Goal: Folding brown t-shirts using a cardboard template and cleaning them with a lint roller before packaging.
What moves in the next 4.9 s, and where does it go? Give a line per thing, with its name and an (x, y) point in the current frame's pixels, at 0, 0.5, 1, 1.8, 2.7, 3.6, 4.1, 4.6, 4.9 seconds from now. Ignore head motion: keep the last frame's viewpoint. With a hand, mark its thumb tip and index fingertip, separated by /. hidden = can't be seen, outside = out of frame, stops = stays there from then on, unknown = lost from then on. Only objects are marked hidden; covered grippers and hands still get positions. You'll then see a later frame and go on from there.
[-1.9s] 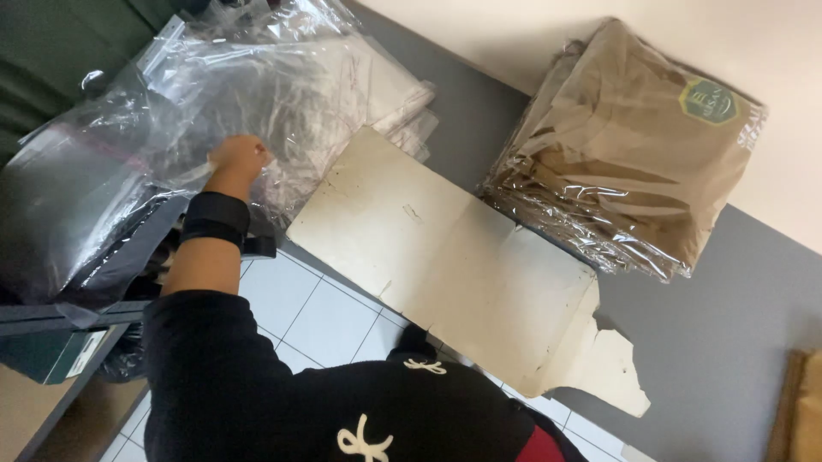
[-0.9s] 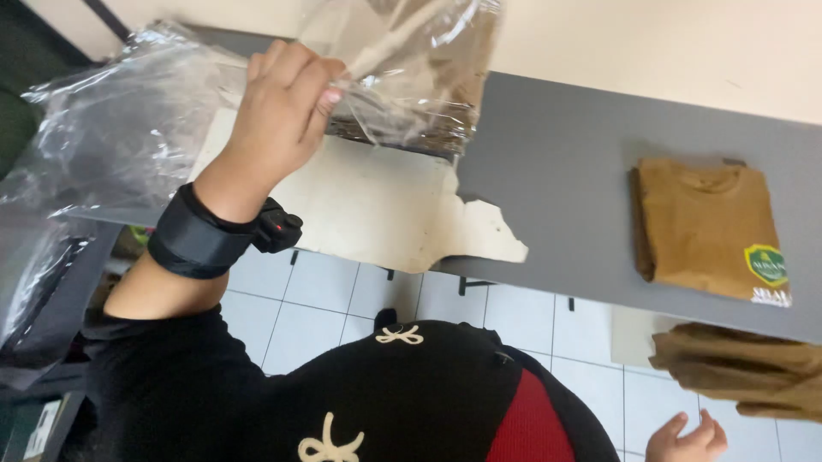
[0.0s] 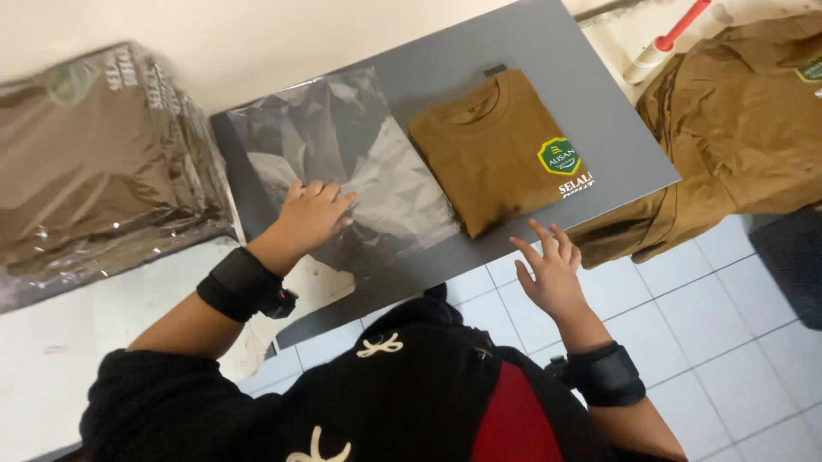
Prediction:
clear plastic bag: (344, 167) (343, 140) (323, 113) (311, 199) (311, 199) (311, 199) (307, 186) (321, 193) (336, 174)
folded brown t-shirt: (498, 151) (519, 156) (515, 155) (490, 208) (479, 195) (483, 195) (541, 217) (559, 220) (478, 217)
left hand: (349, 218)/(354, 192) (364, 221)/(365, 188) (368, 212)/(360, 176) (436, 280)/(474, 232) (436, 203)/(431, 201) (460, 215)/(456, 193) (367, 241)/(341, 212) (352, 224)/(349, 224) (374, 189)/(371, 189)
right hand: (518, 265)/(512, 242) (522, 203)/(512, 186) (554, 204)/(528, 180) (571, 230)/(544, 222) (531, 163)/(541, 163) (513, 217)/(506, 143) (589, 212)/(562, 186) (579, 220)/(573, 203) (496, 229)/(476, 204)

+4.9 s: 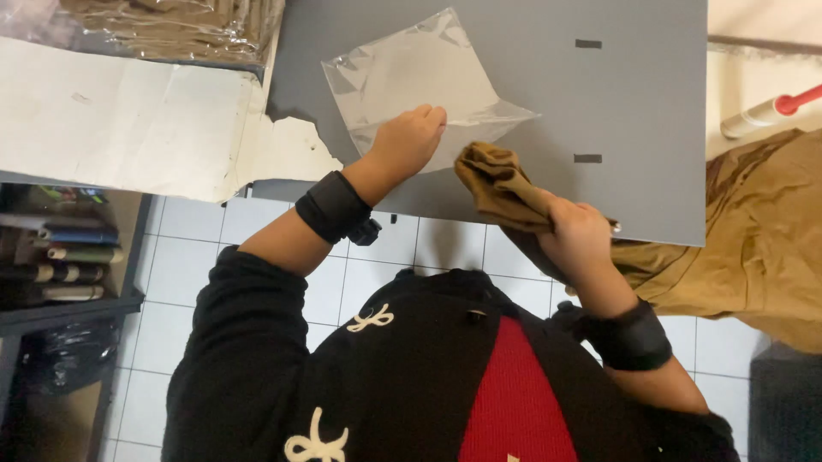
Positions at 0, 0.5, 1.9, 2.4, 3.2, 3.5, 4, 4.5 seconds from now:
clear plastic bag: (417, 92) (423, 105) (559, 119) (604, 94) (610, 85) (605, 102) (545, 119) (513, 131)
folded brown t-shirt: (516, 205) (503, 207) (573, 215) (546, 165) (579, 142) (576, 147) (547, 170) (544, 164)
left hand: (441, 128)/(438, 126) (485, 145)/(484, 141) (563, 141)/(569, 120) (600, 173)/(627, 152) (553, 214)/(582, 182) (504, 198)/(536, 159) (450, 196)/(468, 158) (459, 152)/(486, 125)
right hand: (538, 222)/(532, 190) (502, 203)/(511, 193) (576, 221)/(591, 207) (551, 174)/(562, 164) (603, 143)/(602, 139) (607, 132)/(605, 127) (559, 156)/(556, 136) (529, 186)/(510, 167)

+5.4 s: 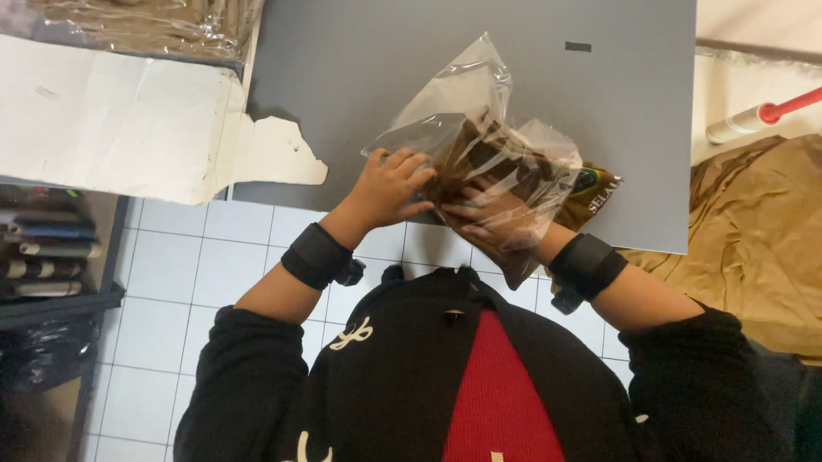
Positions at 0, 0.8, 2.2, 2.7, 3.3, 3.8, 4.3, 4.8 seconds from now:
clear plastic bag: (482, 148) (469, 144) (493, 158) (497, 159) (479, 138) (463, 181) (462, 164) (461, 161)
folded brown t-shirt: (516, 193) (504, 187) (518, 179) (517, 182) (504, 160) (501, 191) (493, 181) (496, 171)
left hand: (427, 204)/(431, 177) (412, 183)/(415, 176) (383, 163)/(363, 152) (397, 149)/(385, 127) (482, 215)/(487, 208) (488, 244)/(495, 241) (403, 214)/(406, 187) (376, 79)/(383, 72)
right hand: (467, 228)/(450, 197) (450, 212)/(428, 185) (615, 144)/(624, 140) (563, 218)/(550, 188) (553, 190)/(553, 164) (494, 185)/(485, 151) (474, 157)/(470, 114) (469, 156)/(453, 126)

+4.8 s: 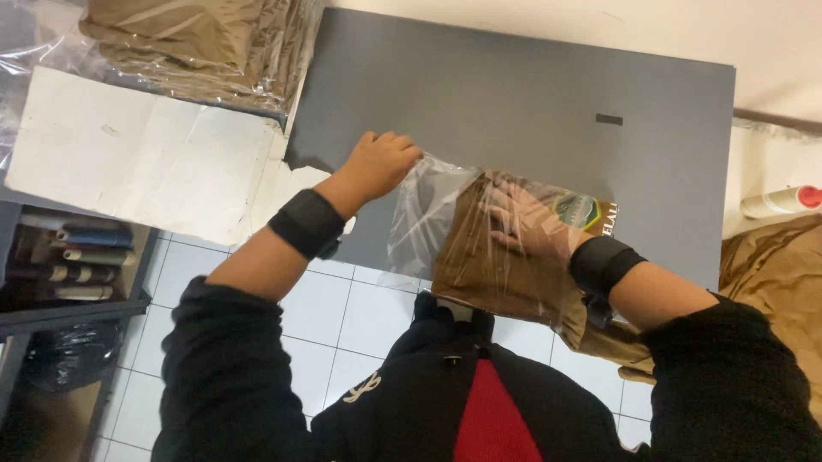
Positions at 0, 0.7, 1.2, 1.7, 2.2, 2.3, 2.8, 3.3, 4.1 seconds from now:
clear plastic bag: (485, 241) (503, 261) (505, 260) (514, 254) (521, 261) (513, 253) (532, 260) (528, 235) (565, 233)
folded brown t-shirt: (520, 250) (543, 268) (543, 267) (539, 272) (554, 279) (548, 276) (570, 283) (559, 257) (570, 199)
left hand: (410, 164)/(418, 158) (436, 187)/(430, 179) (434, 176)/(424, 167) (435, 147)/(425, 140) (415, 249)/(404, 250) (401, 238)/(391, 240) (501, 337)/(520, 302) (545, 296)/(573, 291) (494, 214)/(494, 186)
right hand: (495, 233)/(481, 203) (505, 242)/(494, 206) (510, 249)/(500, 200) (617, 287)/(635, 250) (581, 377)/(574, 329) (582, 364)/(564, 328) (674, 273)/(671, 246) (653, 253)/(631, 242) (652, 229)/(668, 181)

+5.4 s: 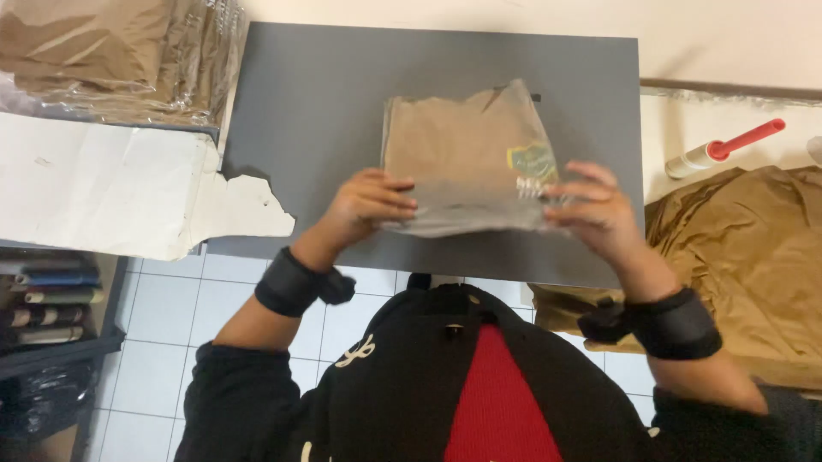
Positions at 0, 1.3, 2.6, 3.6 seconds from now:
clear plastic bag: (465, 160) (448, 207) (474, 185) (482, 189)
folded brown t-shirt: (465, 154) (447, 200) (474, 185) (482, 189)
left hand: (397, 215)/(409, 217) (378, 310)/(388, 307) (406, 252)/(413, 261) (415, 238)/(416, 239)
right hand: (549, 223)/(548, 214) (526, 312)/(516, 303) (539, 255)/(533, 259) (553, 241)/(565, 231)

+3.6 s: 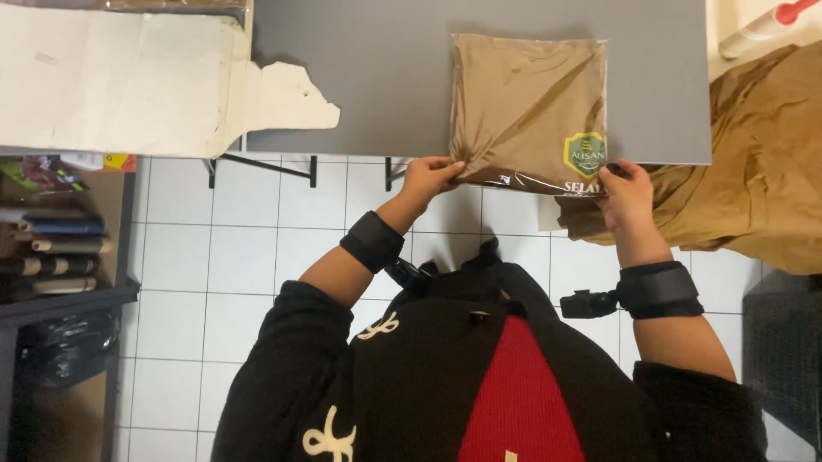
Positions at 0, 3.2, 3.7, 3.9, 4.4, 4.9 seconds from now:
clear plastic bag: (529, 113) outside outside outside hidden hidden
folded brown t-shirt: (529, 113) outside outside outside hidden hidden
left hand: (460, 162)/(459, 164) outside (273, 8)/outside (395, 107)/(402, 63) (511, 138)/(541, 99) (552, 141)/(580, 104)

